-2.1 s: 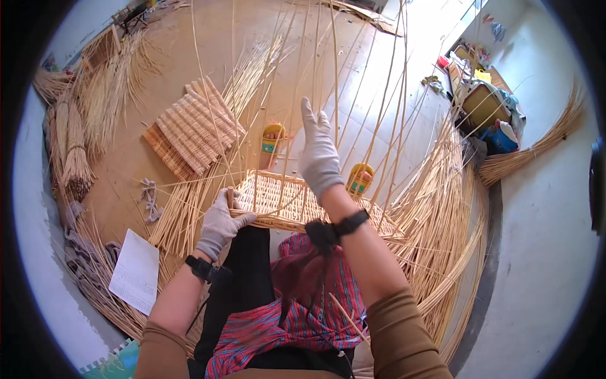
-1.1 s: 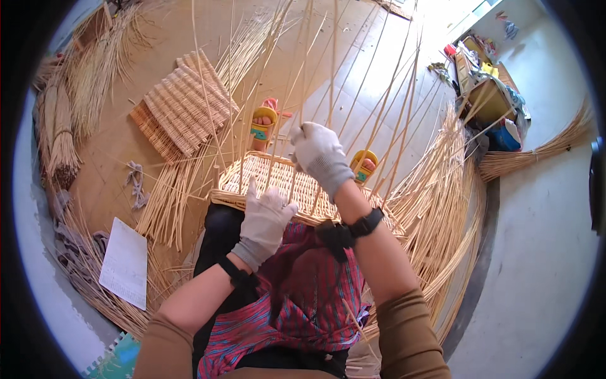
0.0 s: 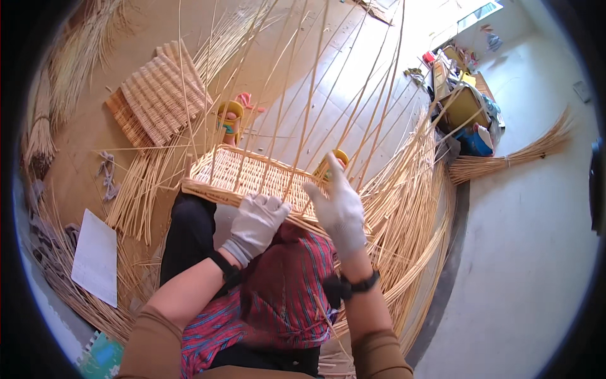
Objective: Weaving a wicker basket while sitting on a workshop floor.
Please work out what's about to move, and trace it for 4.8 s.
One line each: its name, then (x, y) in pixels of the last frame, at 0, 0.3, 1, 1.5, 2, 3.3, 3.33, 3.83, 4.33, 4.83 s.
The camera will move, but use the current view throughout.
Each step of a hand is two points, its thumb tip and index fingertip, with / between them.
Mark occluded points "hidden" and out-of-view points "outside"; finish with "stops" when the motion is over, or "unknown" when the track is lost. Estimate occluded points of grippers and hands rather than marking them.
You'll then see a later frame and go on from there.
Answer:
unfinished wicker basket with upright stakes: (270, 186) (274, 184) (274, 188) (280, 189) (282, 190) (270, 199) (266, 199) (274, 202) (276, 205) (286, 206)
left hand: (278, 218)/(288, 207) (277, 219)/(284, 209) (275, 221)/(290, 200) (291, 226)/(299, 217) (293, 227)/(303, 208) (286, 252)/(302, 229) (285, 256)/(300, 231) (311, 255)/(325, 237) (323, 262)/(333, 249) (319, 260)/(338, 249)
right hand: (312, 184)/(333, 155) (276, 179)/(291, 133) (350, 207)/(350, 191) (315, 221)/(314, 204) (325, 174)/(337, 144) (356, 218)/(364, 190) (361, 237)/(368, 209) (358, 245)/(385, 222) (348, 298)/(346, 287) (363, 260)/(392, 237)

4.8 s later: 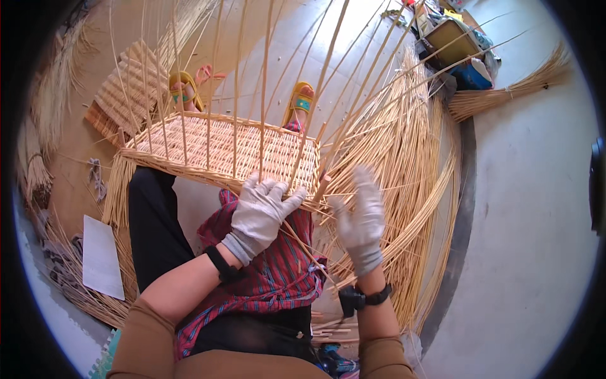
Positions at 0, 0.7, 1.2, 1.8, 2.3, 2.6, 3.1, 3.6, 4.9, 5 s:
unfinished wicker basket with upright stakes: (230, 152) (224, 153) (206, 209) (236, 169) (245, 163) (272, 167) (254, 169) (252, 168) (232, 178) (234, 175)
long wicker weaving strand: hidden hidden hidden hidden hidden hidden hidden hidden (334, 279) (350, 297)
left hand: (280, 206)/(300, 190) (318, 201)/(311, 190) (245, 300)/(232, 294) (200, 207)/(197, 194) (206, 209)/(199, 197) (203, 200)/(195, 194) (209, 210)/(195, 205) (216, 204)/(191, 202) (227, 241)/(235, 225) (244, 239)/(248, 228)
right hand: (327, 197)/(357, 164) (330, 179)/(346, 151) (308, 277)/(304, 271) (246, 245)/(241, 222) (237, 237)/(241, 220) (177, 185)/(158, 128) (241, 266)/(247, 244) (309, 240)/(315, 217) (332, 279)/(329, 268) (338, 291)/(333, 284)

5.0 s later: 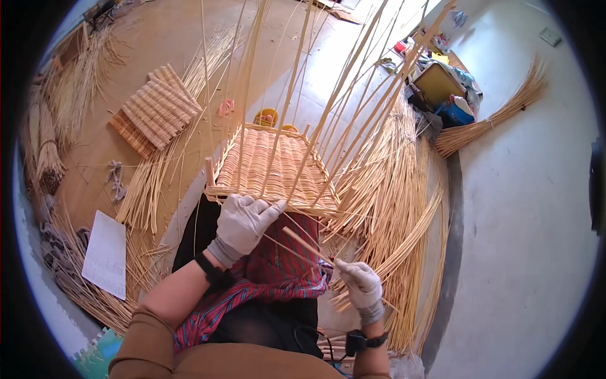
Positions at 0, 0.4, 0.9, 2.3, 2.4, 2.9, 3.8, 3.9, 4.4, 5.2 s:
unfinished wicker basket with upright stakes: (271, 171) (269, 172) (269, 172) (265, 171) (263, 171) (250, 169) (272, 166) (270, 166) (262, 171) (262, 171)
long wicker weaving strand: (354, 275) (354, 262) (342, 260) (368, 207) (368, 207) (351, 223) hidden hidden hidden (354, 227)
thin wicker strand: hidden hidden hidden hidden hidden hidden hidden hidden (183, 230) (152, 196)
left hand: (272, 220)/(278, 209) (264, 237)/(269, 233) (266, 240)/(270, 236) (290, 201)/(282, 198) (290, 203)/(282, 196) (274, 204)/(275, 191) (178, 274)/(178, 273) (185, 269)/(183, 269) (187, 265)/(187, 265) (208, 253)/(212, 244)
right hand: (344, 273)/(340, 262) (328, 248)/(320, 234) (312, 246)/(303, 229) (351, 199)/(360, 184) (349, 204)/(358, 190) (306, 191)/(311, 194) (351, 188)/(350, 186) (350, 189)/(349, 187) (348, 194)/(344, 192) outside

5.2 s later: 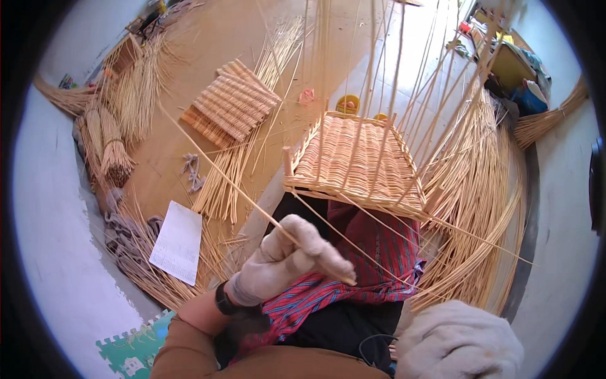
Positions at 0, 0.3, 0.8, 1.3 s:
thin wicker strand: (241, 192) (325, 115) (467, 263) (410, 272)
left hand: (306, 256)/(313, 247) (388, 250)/(400, 247) (381, 231)/(387, 219) (369, 258)/(371, 249)
right hand: outside outside/(465, 347) (459, 257)/(465, 253) (394, 252)/(388, 245)

